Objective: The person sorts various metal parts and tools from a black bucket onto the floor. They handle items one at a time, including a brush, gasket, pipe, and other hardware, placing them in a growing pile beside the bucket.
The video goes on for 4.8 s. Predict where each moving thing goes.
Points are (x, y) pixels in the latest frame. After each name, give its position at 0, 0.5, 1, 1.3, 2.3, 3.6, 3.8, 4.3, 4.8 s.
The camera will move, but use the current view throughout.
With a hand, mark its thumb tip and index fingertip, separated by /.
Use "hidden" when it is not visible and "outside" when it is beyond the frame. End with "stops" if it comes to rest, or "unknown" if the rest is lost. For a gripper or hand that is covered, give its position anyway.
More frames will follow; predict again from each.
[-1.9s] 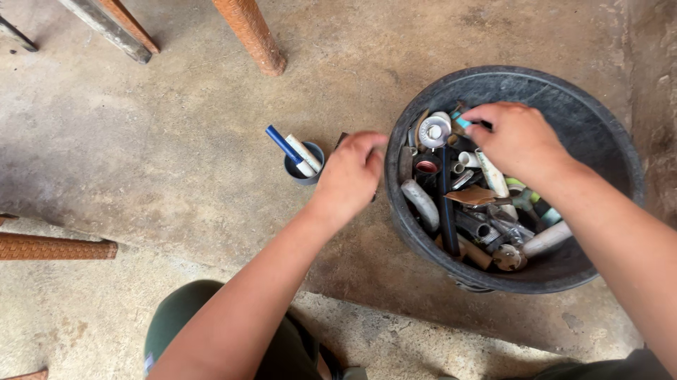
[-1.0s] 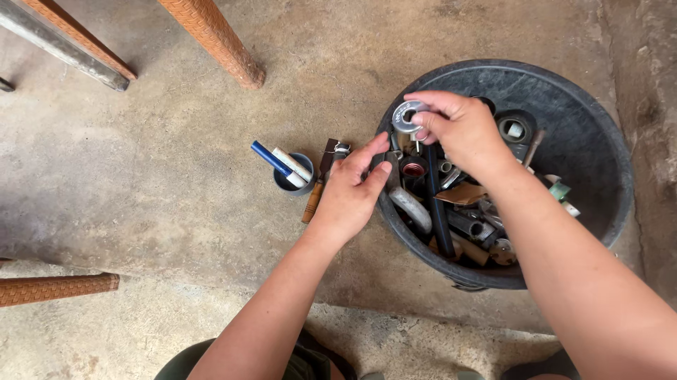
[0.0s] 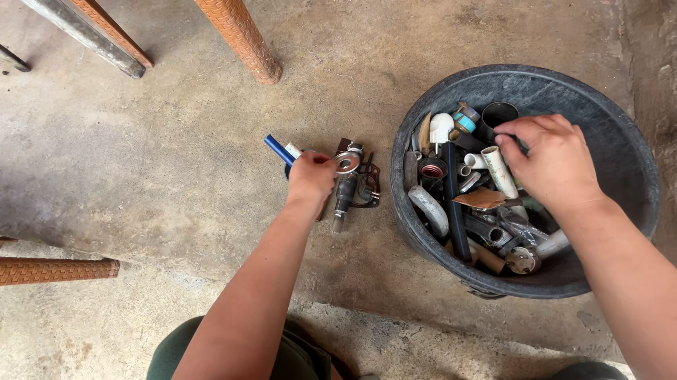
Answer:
silver metal washer: (347, 163) (321, 187) (319, 174) (318, 165) (318, 165) (318, 165) (317, 164) (312, 161) (312, 161)
short black cylindrical part: (471, 144) (471, 144) (471, 144) (451, 137) (386, 116) (297, 176) stops
left hand: (337, 164)/(334, 161) (313, 190)/(310, 191) (326, 160)/(328, 155) (384, 147)/(391, 136) (375, 137)/(368, 123) (299, 182)/(286, 172) (315, 189)/(314, 173) (327, 192)/(320, 168) (335, 159)/(330, 143)
right hand: (501, 140)/(502, 131) (497, 144)/(494, 143) (497, 143)/(494, 142) (464, 163)/(464, 152) (436, 140)/(433, 128) (439, 140)/(443, 136) (436, 140)/(442, 135) (439, 139)/(445, 136) (481, 118)/(482, 117)

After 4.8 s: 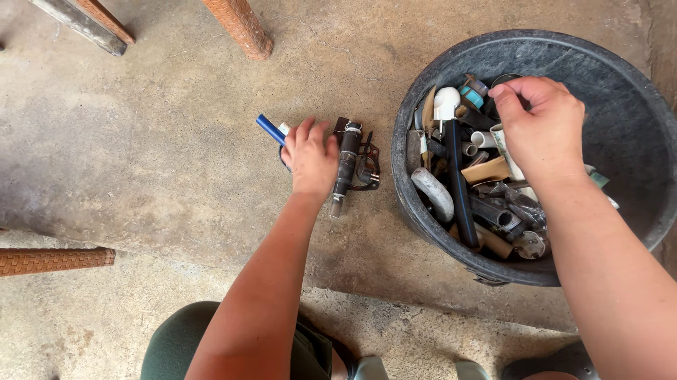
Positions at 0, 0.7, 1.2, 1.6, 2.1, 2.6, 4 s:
slim dark gray pipe: (476, 118) (480, 99) (352, 68) (303, 148) (292, 141) stops
long black pipe: (458, 185) (458, 185) (458, 185) (458, 185) (458, 185) (458, 185) (494, 98)
left hand: (333, 141)/(327, 123) (426, 155)/(428, 138) (359, 104)/(357, 102) (305, 166)/(301, 171) (301, 155)/(297, 159) (304, 159)/(300, 154) (462, 157)/(443, 134)
right hand: (496, 92)/(496, 92) (468, 114)/(477, 85) (448, 136)/(430, 122) (456, 122)/(447, 113) (455, 119)/(447, 115) (467, 114)/(460, 110) (488, 90)/(501, 89)

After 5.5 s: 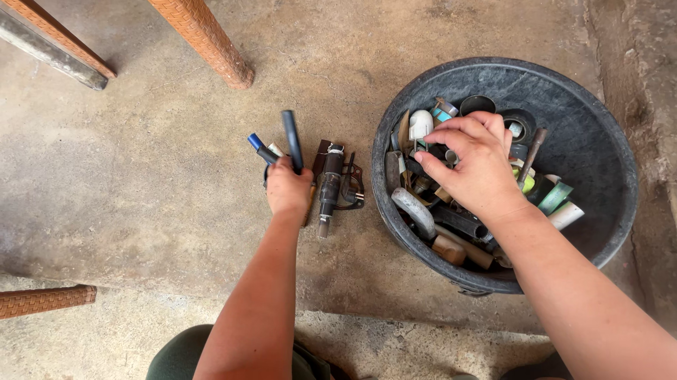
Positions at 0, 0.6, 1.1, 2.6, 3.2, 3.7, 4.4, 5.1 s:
long black pipe: (293, 142) (308, 161) (328, 187) stops
brown paper piece: (443, 194) (443, 194) (443, 194) (455, 131) (618, 144) hidden hidden hidden
stained white pipe: (490, 174) (490, 174) (490, 174) (490, 174) (490, 174) (490, 174) (490, 174) (485, 147)
left hand: (304, 174)/(291, 168) (344, 140)/(344, 131) (417, 175)/(421, 159) (447, 147)/(436, 130) (435, 158)/(430, 143) (428, 155)/(431, 150) (427, 159)/(429, 154) (460, 167)/(442, 139)
right hand: (418, 163)/(429, 146) (421, 168)/(429, 168) (464, 200)/(447, 179) (477, 125)/(473, 97) (627, 149)/(645, 143) (610, 163)/(608, 170) (473, 160)/(485, 140) (465, 129)/(465, 109)

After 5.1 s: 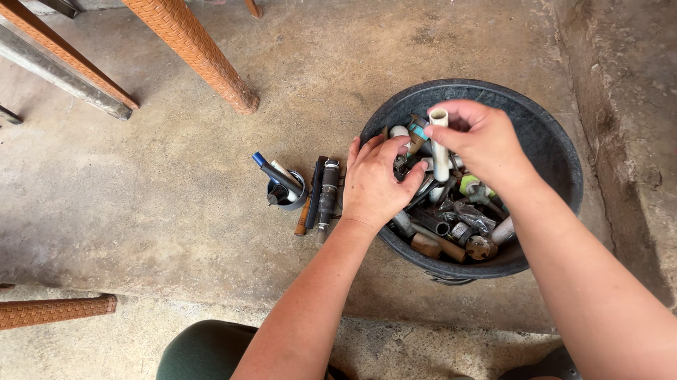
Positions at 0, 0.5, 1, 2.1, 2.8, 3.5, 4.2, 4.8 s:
stained white pipe: (439, 146) (269, 134) (278, 182) (303, 193) stops
Y-shaped socket wrench: (478, 195) (478, 195) (478, 195) (478, 195) (480, 181) (423, 133) (288, 163) (308, 198)
left hand: (424, 165)/(409, 142) (289, 147)/(280, 140) (291, 197)/(279, 196) (367, 152)/(373, 142) (400, 167)/(400, 152) (389, 136)/(394, 123) (268, 163)/(273, 164) (287, 193)/(296, 196)
right hand: (426, 132)/(427, 116) (410, 146)/(414, 123) (403, 156)/(405, 150) (455, 207)/(446, 197) (479, 141)/(481, 142) (477, 83)/(473, 93) (447, 135)/(444, 126) (447, 139)/(445, 128)

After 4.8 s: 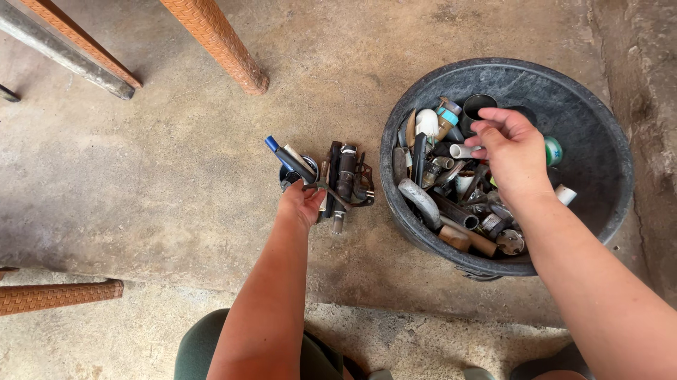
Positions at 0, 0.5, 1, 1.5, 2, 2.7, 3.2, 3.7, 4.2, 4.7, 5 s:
wide dark gray pipe: (455, 212) (455, 212) (459, 188) (438, 130) (295, 114) (334, 177) (350, 181) (387, 206) stops
wide steel tube: (478, 113) (478, 113) (478, 113) (478, 113) (478, 113) (478, 113) (478, 113) (478, 113) (478, 113) (488, 111) (506, 100)
left hand: (300, 179)/(309, 182) (345, 134)/(346, 128) (418, 144)/(420, 131) (437, 150)/(435, 134) (299, 118)/(298, 119) (324, 183)/(319, 181) (341, 205)/(339, 185) (357, 159)/(357, 149) (405, 165)/(403, 156) (410, 157)/(408, 154) (407, 158)/(406, 156)
right hand: (481, 125)/(479, 113) (454, 163)/(454, 167) (474, 187)/(470, 177) (460, 105)/(458, 65) (467, 129)/(464, 115) (461, 137)/(458, 128) (458, 135)/(456, 129) (503, 117)/(494, 111) (504, 149)/(495, 139) (495, 125)/(494, 116) (516, 113)/(517, 102)

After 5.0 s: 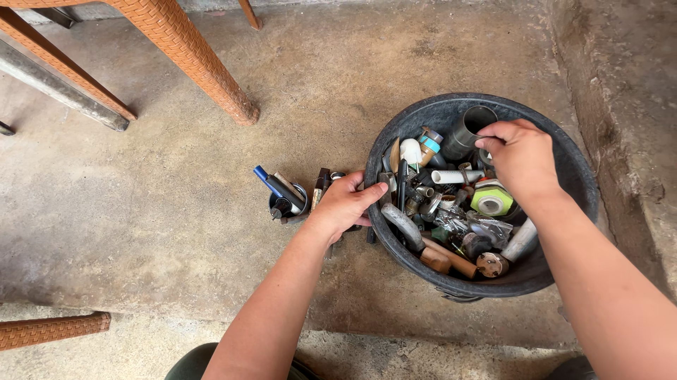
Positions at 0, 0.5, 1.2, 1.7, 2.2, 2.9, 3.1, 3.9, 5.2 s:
wide steel tube: (469, 132) (389, 168) (294, 187) (313, 201) (344, 207) (359, 234) stops
clean white pipe: (455, 176) (455, 176) (455, 176) (455, 176) (455, 176) (445, 177) (449, 167) (405, 152) hidden
left hand: (384, 186)/(384, 183) (376, 193)/(369, 143) (304, 187)/(293, 188) (319, 209)/(307, 206) (344, 216)/(335, 207) (376, 176)/(363, 155) (376, 174)/(363, 153) (375, 178)/(374, 162) (346, 172)/(349, 165)
right hand: (481, 142)/(481, 132) (420, 183)/(418, 173) (411, 170)/(416, 136) (408, 173)/(408, 156) (461, 152)/(457, 146) (445, 189)/(436, 166) (440, 181)/(438, 162) (426, 131)/(428, 115) (444, 176)/(443, 166)

